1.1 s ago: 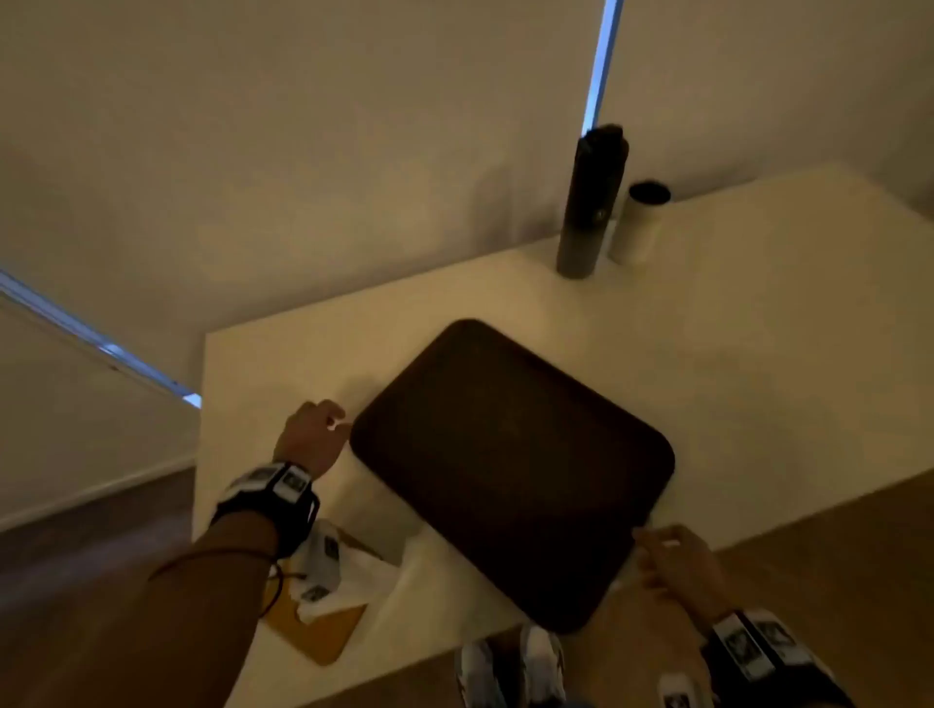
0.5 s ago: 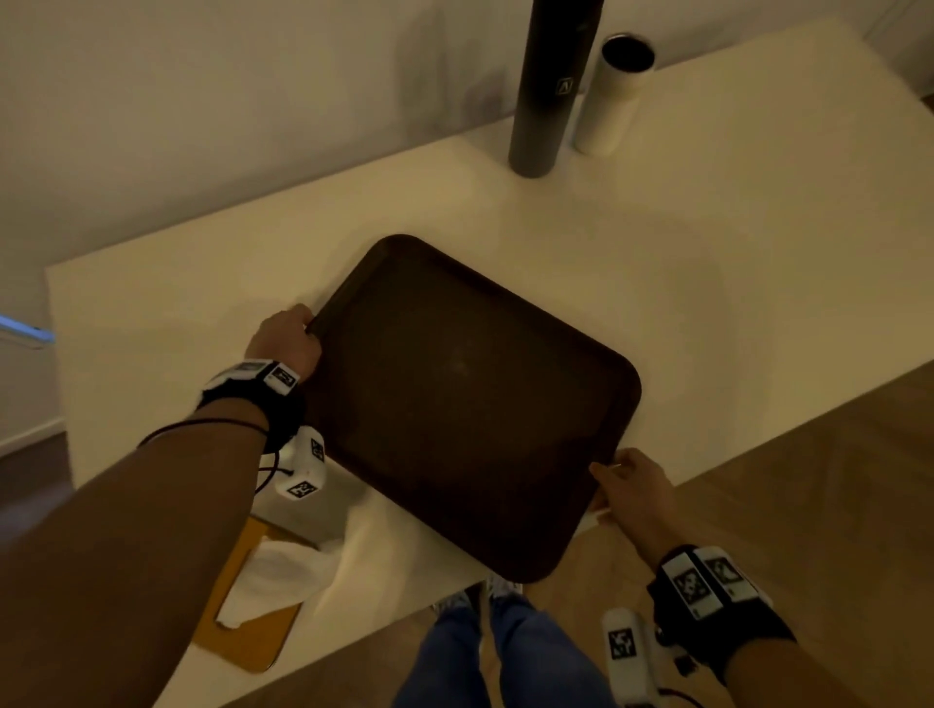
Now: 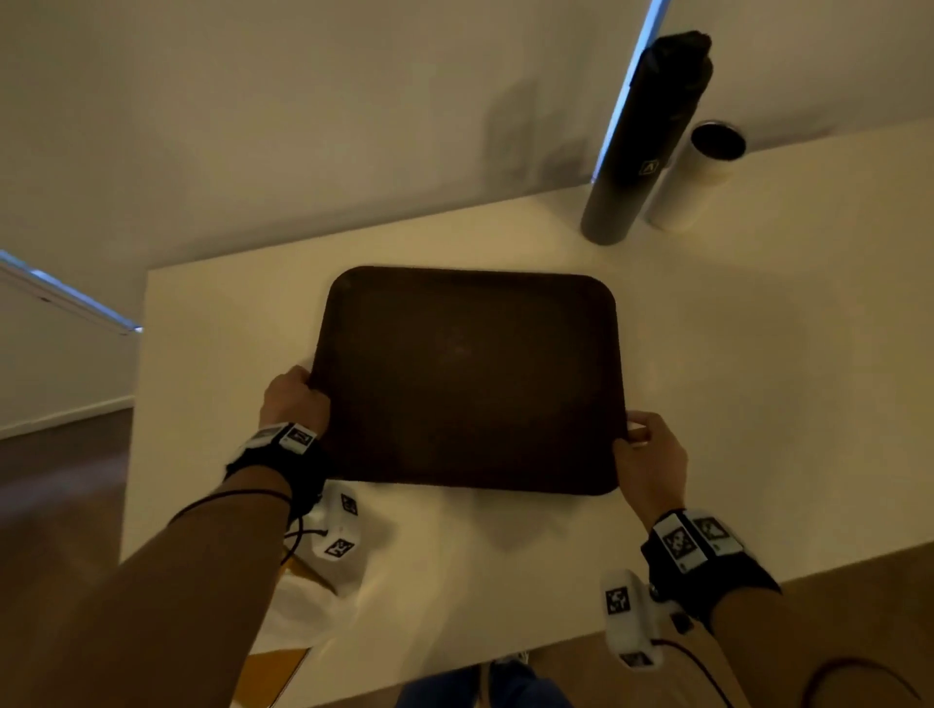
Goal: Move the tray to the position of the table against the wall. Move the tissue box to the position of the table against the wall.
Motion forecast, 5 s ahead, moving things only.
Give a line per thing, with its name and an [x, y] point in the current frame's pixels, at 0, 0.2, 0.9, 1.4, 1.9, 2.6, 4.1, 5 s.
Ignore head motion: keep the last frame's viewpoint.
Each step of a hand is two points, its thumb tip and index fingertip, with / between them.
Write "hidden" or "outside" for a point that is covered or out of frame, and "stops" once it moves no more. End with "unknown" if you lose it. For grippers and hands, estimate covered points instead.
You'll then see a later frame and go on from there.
dark brown tray: [467, 380] [453, 355] [442, 309] [442, 295] stops
tissue box with yellow lid: [282, 635] [282, 635] [282, 635] [282, 635] [282, 635] [282, 635] [168, 295] [172, 283]
left hand: [312, 395]/[313, 384] [302, 390]/[296, 360] [298, 355]/[289, 321] [300, 341]/[290, 310] [287, 332]/[269, 319] [192, 557]/[202, 577] [123, 266]/[139, 293] [135, 303]/[137, 308]
right hand: [622, 443]/[619, 419] [611, 392]/[605, 369] [591, 324]/[585, 304] [588, 307]/[581, 289] [573, 293]/[597, 277] [337, 547]/[342, 531] [191, 275]/[206, 283] [207, 263]/[222, 258]

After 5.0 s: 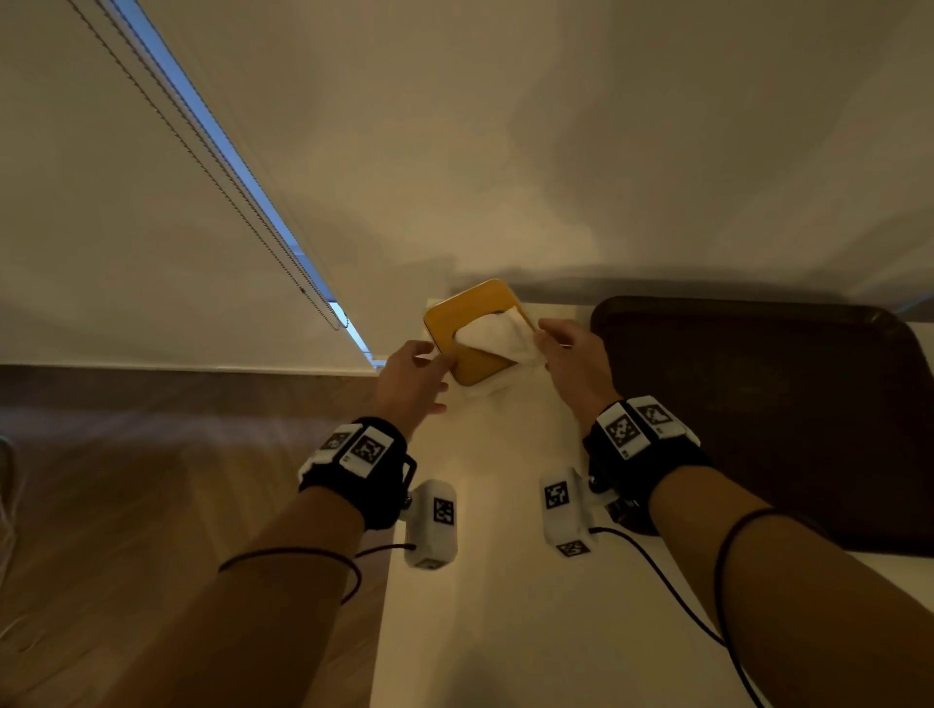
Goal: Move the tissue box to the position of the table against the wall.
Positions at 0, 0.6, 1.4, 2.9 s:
tissue box with yellow lid: [480, 333] [477, 320] stops
left hand: [453, 351]/[435, 348] [442, 328]/[435, 308] [432, 322]/[430, 297] [431, 326]/[426, 307]
right hand: [539, 328]/[540, 319] [518, 332]/[522, 320] [504, 334]/[512, 314] [511, 336]/[512, 320]

